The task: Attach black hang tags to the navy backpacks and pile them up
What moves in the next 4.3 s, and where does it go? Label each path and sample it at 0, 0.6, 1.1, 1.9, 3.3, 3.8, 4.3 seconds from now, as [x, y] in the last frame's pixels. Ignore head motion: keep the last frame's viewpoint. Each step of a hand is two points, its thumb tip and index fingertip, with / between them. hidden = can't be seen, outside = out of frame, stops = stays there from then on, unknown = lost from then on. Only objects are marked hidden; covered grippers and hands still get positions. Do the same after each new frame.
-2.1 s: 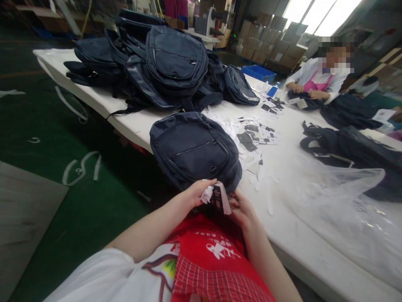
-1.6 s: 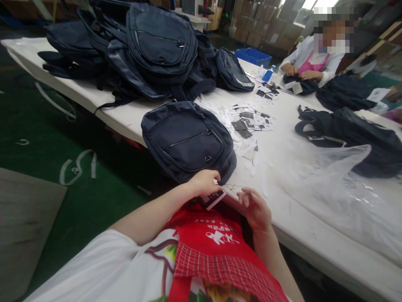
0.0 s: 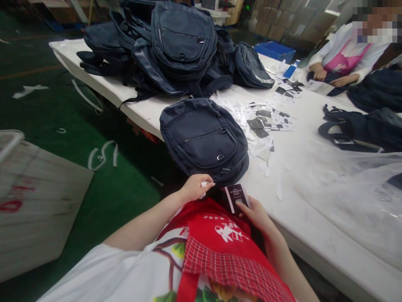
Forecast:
navy backpack: [204, 141] [204, 141] [204, 141] [204, 141] [242, 115] outside outside
black hang tag: [236, 199] [219, 197] [212, 194] [212, 201] [245, 174] hidden hidden
crumpled white plastic bag: [204, 186] [196, 191] [199, 191] [205, 193] hidden hidden hidden
left hand: [214, 185]/[212, 188] [206, 176]/[204, 186] [210, 177]/[212, 179] [218, 190]/[216, 184] unknown
right hand: [237, 202]/[237, 202] [227, 207]/[220, 202] [216, 204]/[213, 205] [222, 191]/[221, 190] [293, 89]/[299, 83] outside [377, 169]/[372, 170]

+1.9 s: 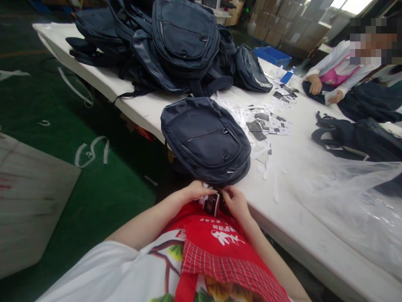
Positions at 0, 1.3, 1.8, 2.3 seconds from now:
navy backpack: [206, 141] [255, 119] outside outside
black hang tag: [212, 203] [251, 179] hidden hidden
right hand: [222, 193]/[221, 192] [302, 97]/[307, 91] outside [368, 176]/[364, 176]

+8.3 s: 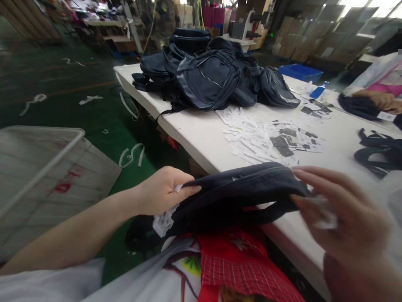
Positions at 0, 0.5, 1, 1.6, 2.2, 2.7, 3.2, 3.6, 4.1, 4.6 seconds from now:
navy backpack: [229, 200] [217, 209] [213, 204] [217, 202] [217, 199] [215, 214] [212, 224] [207, 229] [213, 221] [216, 217]
crumpled white plastic bag: [165, 220] [180, 203] [202, 187] [203, 181] [133, 189] [199, 191] [204, 200] [203, 210] [193, 198] [195, 190]
small white packet: [324, 214] [263, 194] [252, 186] [250, 191] [252, 198] [284, 201] [282, 218] hidden hidden hidden
left hand: [196, 190]/[178, 200] [216, 187]/[217, 172] [242, 167]/[237, 161] [240, 168]/[231, 168] [173, 168]/[164, 166] [253, 198]/[239, 195] [257, 200]/[243, 202] [262, 214]/[241, 210] [255, 203]/[229, 195] [254, 189]/[238, 195]
right hand: [303, 200]/[302, 176] [262, 187]/[259, 188] [256, 175]/[252, 180] [255, 177]/[253, 186] [254, 185]/[256, 196] [271, 198]/[261, 187] [278, 211]/[270, 213] [284, 228]/[284, 231] [339, 211]/[312, 204] [330, 206]/[311, 199]

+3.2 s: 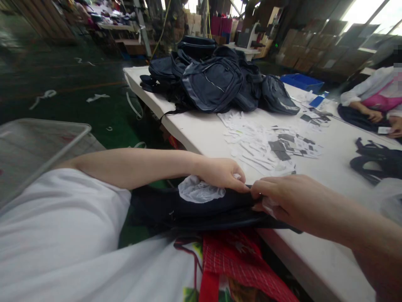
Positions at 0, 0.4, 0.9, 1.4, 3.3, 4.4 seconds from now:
navy backpack: [207, 211] [202, 214] [208, 208] [212, 207] [212, 204] [246, 195]
crumpled white plastic bag: [200, 190] [199, 197] [191, 185] [193, 178] [193, 176] [219, 197]
left hand: [248, 191]/[236, 194] [251, 203]/[233, 199] [245, 192]/[224, 185] [246, 180]/[232, 186] [241, 173]/[225, 177] [269, 188]/[259, 173]
right hand: [267, 202]/[259, 204] [271, 217]/[271, 219] [321, 204]/[298, 198] [318, 204]/[301, 197] [264, 216]/[274, 222] [297, 185]/[298, 182]

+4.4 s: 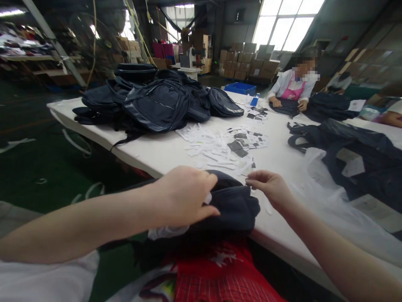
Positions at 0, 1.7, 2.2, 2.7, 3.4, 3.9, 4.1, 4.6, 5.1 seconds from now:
navy backpack: [204, 211] [189, 224] [175, 209] [194, 206] [192, 197] [192, 192] [196, 187] [196, 188] [196, 184]
crumpled white plastic bag: [170, 230] [192, 198] [84, 213] [79, 219] [137, 209] [174, 209] [178, 222] [181, 224] [221, 199]
left hand: [217, 198]/[208, 186] [215, 182]/[212, 184] [128, 178]/[118, 183] [115, 185]/[108, 189] [151, 175]/[147, 187] [189, 192]/[185, 188] [199, 209]/[193, 204] [200, 204]/[196, 204] [215, 199]/[216, 193]
right hand: [246, 182]/[248, 178] [223, 193]/[232, 201] unknown

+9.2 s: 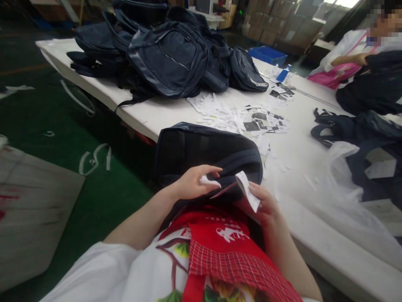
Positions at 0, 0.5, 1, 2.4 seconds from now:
black hang tag: [242, 191] [244, 187] [240, 185] [213, 190]
crumpled white plastic bag: [209, 181] [232, 193] [213, 189] [199, 179]
left hand: [218, 188]/[224, 173] [238, 199]/[239, 180] [222, 174]/[228, 185] [209, 186]/[209, 182]
right hand: [246, 190]/[238, 187] [248, 185]/[245, 188] [246, 182]/[242, 177] [223, 204]/[219, 189]

